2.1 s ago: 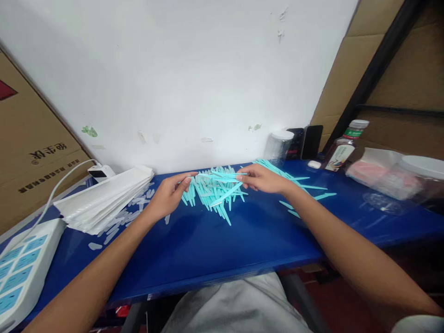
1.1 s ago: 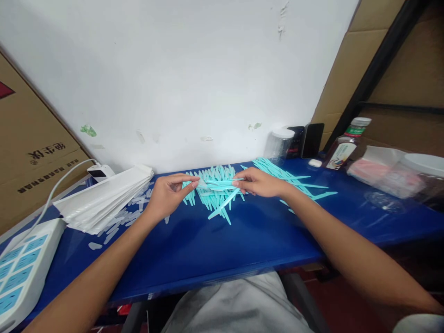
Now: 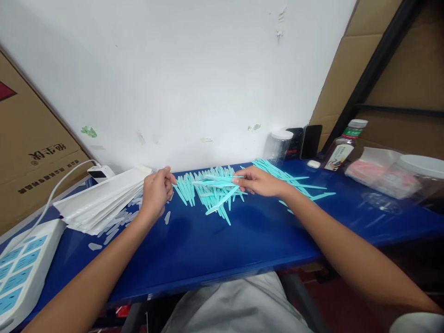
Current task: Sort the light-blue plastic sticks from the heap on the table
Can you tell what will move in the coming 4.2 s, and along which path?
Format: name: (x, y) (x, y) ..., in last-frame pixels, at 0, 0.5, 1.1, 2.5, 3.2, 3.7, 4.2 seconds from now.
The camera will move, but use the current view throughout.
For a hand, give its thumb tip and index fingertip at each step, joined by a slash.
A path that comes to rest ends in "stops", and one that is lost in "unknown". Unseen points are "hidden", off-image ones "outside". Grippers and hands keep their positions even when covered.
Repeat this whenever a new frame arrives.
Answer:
bunch of light-blue plastic sticks: (219, 184) (223, 178) (223, 177) (226, 168) (224, 166) (224, 162) (221, 170)
left hand: (171, 168)/(175, 183) (183, 169)/(180, 188) (175, 203)/(172, 206) (199, 187)/(199, 183) (203, 187)/(202, 185) (187, 173)/(183, 189) (190, 178)/(188, 187)
right hand: (232, 183)/(243, 190) (233, 175)/(241, 185) (233, 174)/(244, 184) (236, 167)/(244, 177) (235, 167)/(240, 178) (235, 165)/(238, 176) (233, 169)/(237, 179)

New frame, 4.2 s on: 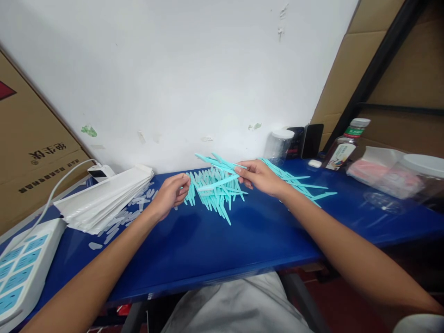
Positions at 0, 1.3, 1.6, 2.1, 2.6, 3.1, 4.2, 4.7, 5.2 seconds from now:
bunch of light-blue plastic sticks: (221, 169) (222, 176) stops
small clear plastic cap: hidden hidden hidden hidden (196, 228) (200, 237) (188, 173) stops
left hand: (190, 178)/(188, 187) (201, 197)/(194, 207) (202, 211)/(199, 206) (205, 211)/(201, 211) (198, 201)/(200, 203) (206, 253)/(203, 243) (187, 173)/(183, 177) stops
right hand: (233, 169)/(237, 179) (232, 172)/(242, 185) (232, 172)/(242, 185) (231, 174)/(241, 185) (232, 174)/(241, 185) (231, 174)/(241, 186) (232, 175)/(240, 186) (232, 176)/(242, 187) (232, 177)/(236, 187)

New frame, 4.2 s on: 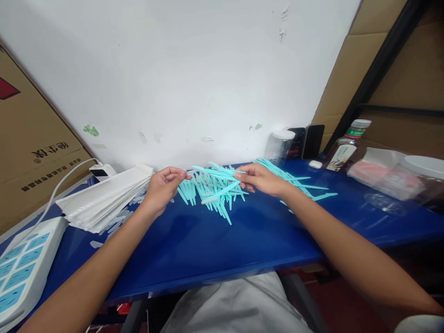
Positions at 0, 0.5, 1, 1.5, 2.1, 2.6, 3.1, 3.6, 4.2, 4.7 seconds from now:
left hand: (188, 173)/(184, 176) (188, 173)/(185, 178) (188, 173)/(185, 177) (189, 174)/(185, 178) (195, 182)/(191, 184) (187, 175)/(186, 182) (200, 182)/(192, 195) (197, 183)/(189, 192) (201, 218)/(199, 217) (201, 189)/(205, 186)
right hand: (233, 175)/(241, 186) (233, 176)/(242, 187) (233, 177)/(236, 187) (234, 177)/(231, 185) (234, 181)/(234, 190) (232, 179)/(236, 189) (232, 177)/(242, 187) (233, 176)/(243, 187) (233, 178)/(236, 188) (233, 177)/(242, 187)

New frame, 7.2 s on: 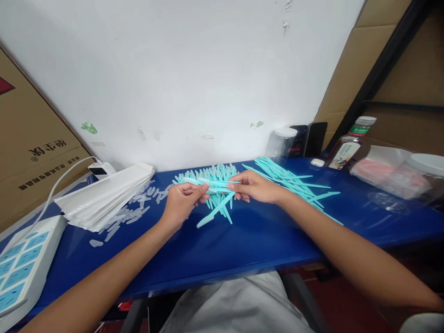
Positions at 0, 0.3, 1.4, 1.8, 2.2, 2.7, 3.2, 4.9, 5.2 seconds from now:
bunch of light-blue plastic sticks: (219, 187) (218, 180) (222, 178) (221, 177) (229, 170) (227, 178) (226, 184) hidden hidden
bunch of light-blue plastic sticks: hidden hidden hidden hidden hidden hidden hidden (269, 165) (270, 152)
left hand: (210, 186)/(207, 195) (195, 217)/(195, 211) (196, 188)/(196, 188) (193, 179)/(189, 178) (183, 171)/(180, 171) (187, 173)/(183, 174) (186, 173)/(182, 174) (173, 178)/(170, 181) (173, 177)/(170, 180)
right hand: (227, 189)/(231, 196) (231, 179)/(237, 189) (233, 174)/(243, 184) (232, 173)/(243, 183) (239, 165)/(247, 178) (239, 174)/(240, 180) (238, 184)/(245, 187) (268, 167)/(271, 167) (271, 158)/(273, 159)

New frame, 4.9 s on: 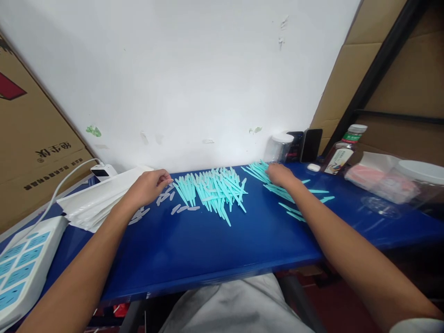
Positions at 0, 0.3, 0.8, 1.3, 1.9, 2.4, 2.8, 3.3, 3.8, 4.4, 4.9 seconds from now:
bunch of light-blue plastic sticks: (267, 169) (267, 157) (238, 163) (225, 178) (222, 181) (221, 183) (218, 186) (217, 189) (223, 179) (220, 187) (217, 196)
left hand: (174, 180)/(170, 183) (174, 180)/(170, 182) (190, 176)/(186, 178) (203, 185)/(202, 188) (201, 183)/(198, 183) (202, 185)/(200, 181) (204, 189)/(203, 185) (204, 189)/(203, 182) (199, 211)/(196, 209) (197, 188)/(197, 189) (205, 190)/(207, 187)
right hand: (266, 171)/(269, 171) (268, 162)/(271, 163) (242, 167)/(248, 174) (230, 179)/(243, 186) (229, 183)/(243, 187) (228, 183)/(242, 188) (227, 186)/(240, 192) (224, 188)/(239, 193) (230, 181)/(245, 186) (228, 187)/(243, 191) (222, 200)/(237, 202)

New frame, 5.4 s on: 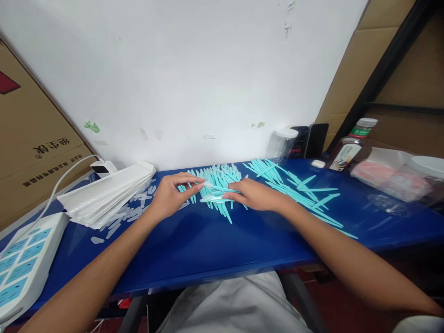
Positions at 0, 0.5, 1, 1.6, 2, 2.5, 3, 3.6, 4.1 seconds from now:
left hand: (203, 185)/(205, 182) (205, 188)/(206, 185) (212, 193)/(212, 189) (189, 207)/(184, 206) (197, 194)/(197, 192) (205, 188)/(203, 185) (208, 191)/(205, 187) (209, 192)/(208, 191) (209, 194)/(213, 191)

